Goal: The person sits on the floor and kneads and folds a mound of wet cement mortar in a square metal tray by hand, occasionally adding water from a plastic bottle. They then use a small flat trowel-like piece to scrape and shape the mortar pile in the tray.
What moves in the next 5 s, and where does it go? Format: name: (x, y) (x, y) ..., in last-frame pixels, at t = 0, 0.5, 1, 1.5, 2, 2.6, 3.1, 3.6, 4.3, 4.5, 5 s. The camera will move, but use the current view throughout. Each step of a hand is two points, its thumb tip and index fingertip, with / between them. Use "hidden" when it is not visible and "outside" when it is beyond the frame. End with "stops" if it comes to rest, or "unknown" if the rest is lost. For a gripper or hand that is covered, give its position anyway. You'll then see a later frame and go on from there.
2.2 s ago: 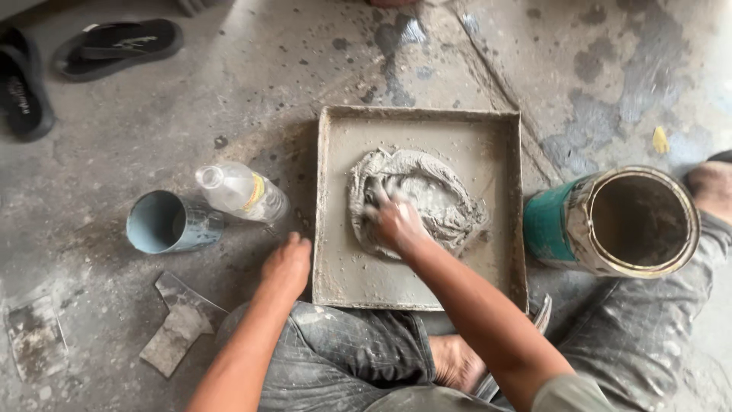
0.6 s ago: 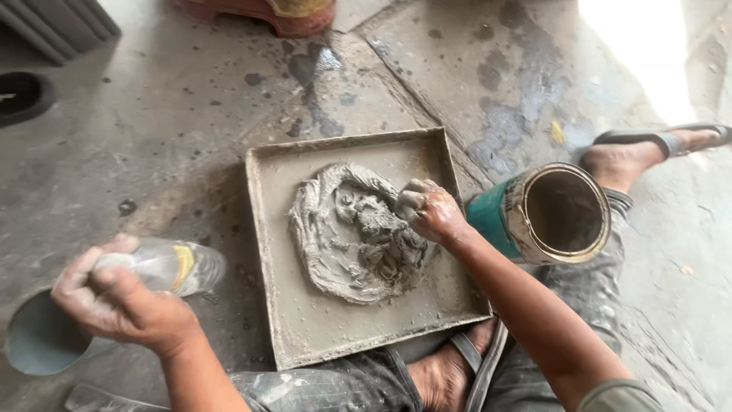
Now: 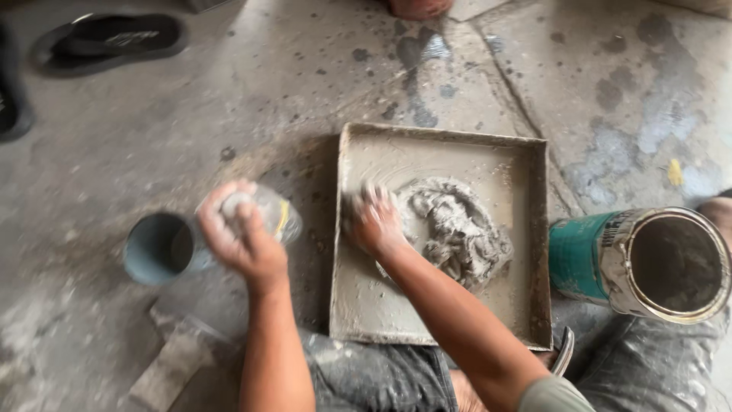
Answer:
mound of wet grey cement mortar: (448, 232) (445, 241) (445, 224) (437, 222) (448, 224) (444, 217) (446, 214) (439, 216) (445, 245) (438, 238) (455, 233)
left hand: (245, 204)/(231, 188) (241, 205)/(236, 188) (250, 188)/(239, 178) (238, 189)/(227, 186) (231, 197)/(227, 183) (238, 193)/(219, 186) (245, 180)/(217, 174) (344, 224)/(326, 217) (331, 226)/(328, 229) stops
right hand: (346, 219)/(352, 195) (413, 245)/(417, 210) (355, 268)/(345, 233) (444, 279)/(423, 262) (365, 236)/(359, 210) (418, 248)/(416, 223) (357, 234)/(353, 210) (448, 326)/(420, 324) (452, 189)/(472, 181) (454, 260)/(472, 259) (383, 194)/(398, 164)

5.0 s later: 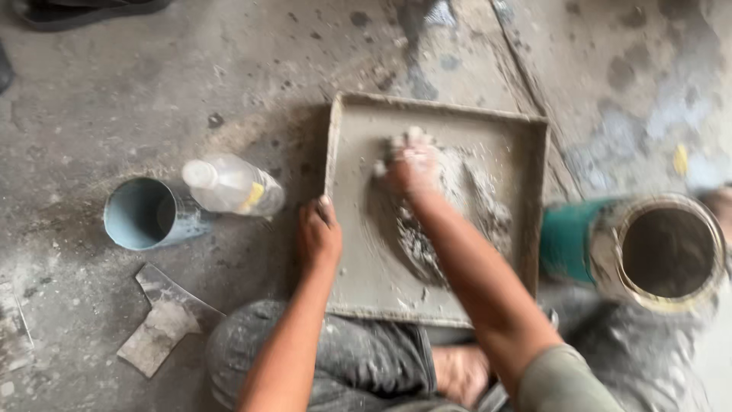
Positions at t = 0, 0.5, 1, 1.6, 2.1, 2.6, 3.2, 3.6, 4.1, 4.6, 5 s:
mound of wet grey cement mortar: (451, 213) (448, 210) (443, 205) (446, 203) (439, 211) (444, 224) (438, 216) (434, 225) (435, 212) (430, 214) (444, 217)
right hand: (379, 170)/(396, 139) (443, 269)/(457, 251) (360, 221)/(352, 198) (441, 306)/(411, 303) (411, 161)/(438, 143) (476, 230)/(483, 223) (483, 243)/(480, 258) (507, 198)/(486, 212) (469, 302)/(445, 312) (411, 168)/(422, 151) (479, 214)/(462, 223)

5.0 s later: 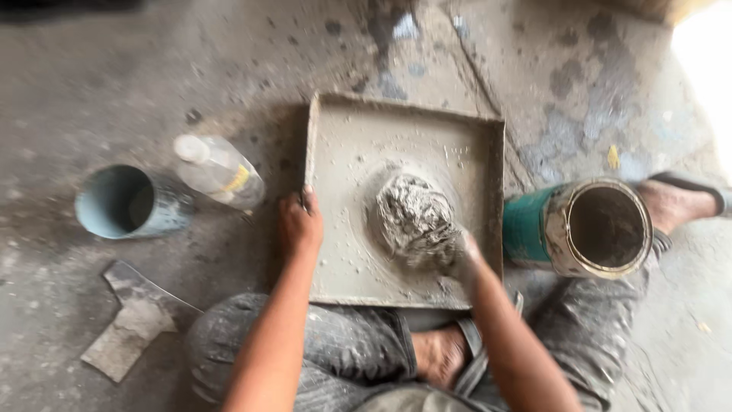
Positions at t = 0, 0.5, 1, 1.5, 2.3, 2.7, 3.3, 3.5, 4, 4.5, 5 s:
mound of wet grey cement mortar: (415, 215) (406, 208) (391, 194) (386, 201) (404, 200) (399, 197) (401, 214) (407, 211) (403, 214) (393, 204) (401, 208)
left hand: (309, 189)/(304, 200) (305, 186)/(301, 196) (300, 195)/(296, 204) (301, 189)/(301, 198) (385, 210)/(366, 185) (331, 187)/(330, 185) (303, 195)/(296, 187) (306, 195)/(299, 186) (304, 187)/(297, 183) (303, 190)/(296, 184) (297, 194)/(291, 191)
right hand: (447, 211)/(432, 220) (441, 188)/(446, 182) (400, 134)/(400, 133) (435, 204)/(443, 205) (403, 268)/(386, 265) (420, 289)/(389, 284) (407, 164)/(415, 154) (439, 200)/(440, 205) (440, 215)/(441, 211) (447, 173)/(430, 183) (439, 215)/(447, 220)

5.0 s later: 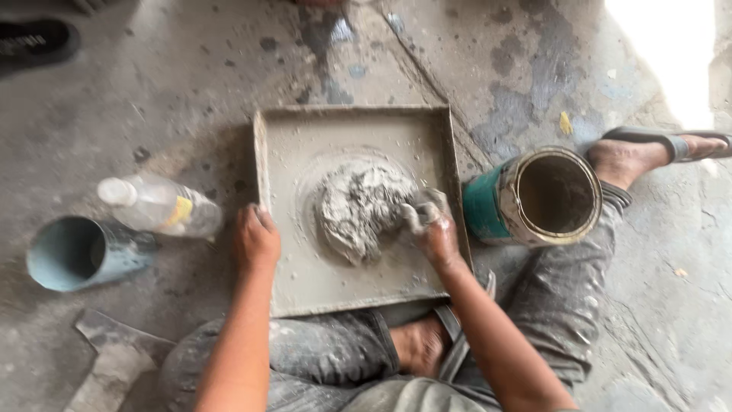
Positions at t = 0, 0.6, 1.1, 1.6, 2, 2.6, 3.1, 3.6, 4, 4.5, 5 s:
mound of wet grey cement mortar: (366, 208) (361, 203) (360, 202) (346, 213) (350, 206) (367, 199) (361, 199) (341, 206) (347, 197) (366, 192) (360, 196)
left hand: (262, 212)/(258, 210) (261, 212)/(256, 211) (266, 211)/(260, 209) (265, 214)/(260, 212) (270, 209)/(265, 208) (271, 201)/(272, 204) (266, 208)/(267, 210) (261, 208)/(262, 212) (267, 200)/(266, 204) stops
right hand: (403, 209)/(413, 212) (387, 144)/(384, 135) (403, 213)/(398, 204) (310, 173)/(303, 165) (357, 168)/(364, 157) (417, 249)/(396, 255) (424, 208)/(429, 198) (325, 193)/(325, 187) (328, 163)/(335, 154) (365, 265)/(352, 255) (416, 199)/(416, 190)

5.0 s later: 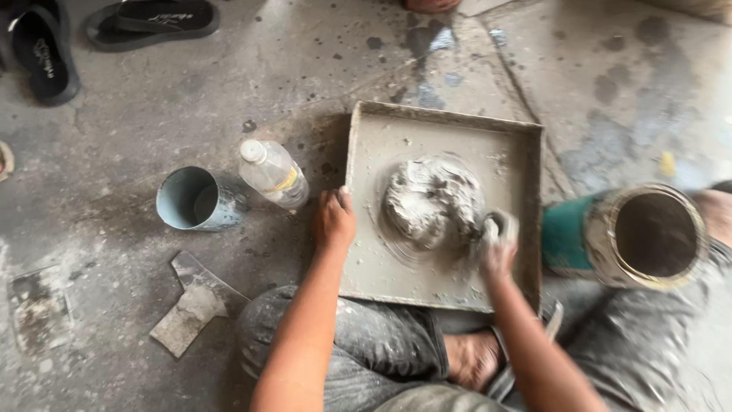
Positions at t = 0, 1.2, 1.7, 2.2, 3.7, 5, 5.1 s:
mound of wet grey cement mortar: (432, 201) (425, 205) (424, 200) (404, 199) (423, 199) (428, 191) (428, 188)
left hand: (344, 190)/(341, 197) (344, 193)/(343, 199) (342, 190)/(340, 195) (322, 206)/(320, 211) (333, 193)/(329, 202) (344, 191)/(339, 193) (344, 191)/(342, 196)
right hand: (490, 215)/(491, 207) (371, 240)/(361, 228) (481, 212)/(467, 205) (412, 155)/(409, 146) (483, 219)/(489, 216) (413, 249)/(405, 238) (441, 235)/(428, 227)

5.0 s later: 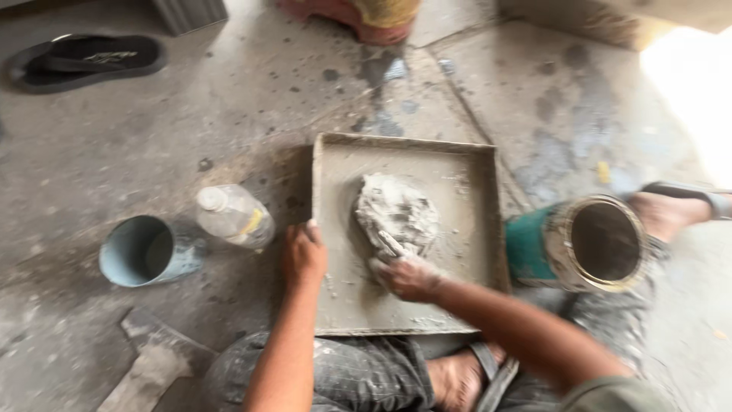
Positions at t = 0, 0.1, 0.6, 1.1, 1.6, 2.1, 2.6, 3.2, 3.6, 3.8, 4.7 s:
left hand: (312, 221)/(306, 224) (311, 222)/(310, 227) (307, 229)/(306, 234) (309, 231)/(306, 236) (314, 226)/(312, 232) (313, 221)/(310, 228) (303, 234)/(302, 238) (296, 237)/(293, 242) (298, 234)/(297, 238) (302, 229)/(299, 235) (305, 225)/(304, 233)
right hand: (386, 273)/(377, 263) (412, 256)/(399, 249) (434, 217)/(438, 208) (387, 252)/(380, 230) (321, 228)/(333, 212) (442, 221)/(441, 215) (394, 199)/(394, 181) (424, 191)/(423, 177) (446, 211)/(456, 201) (443, 270)/(448, 260) (459, 265)/(462, 258)

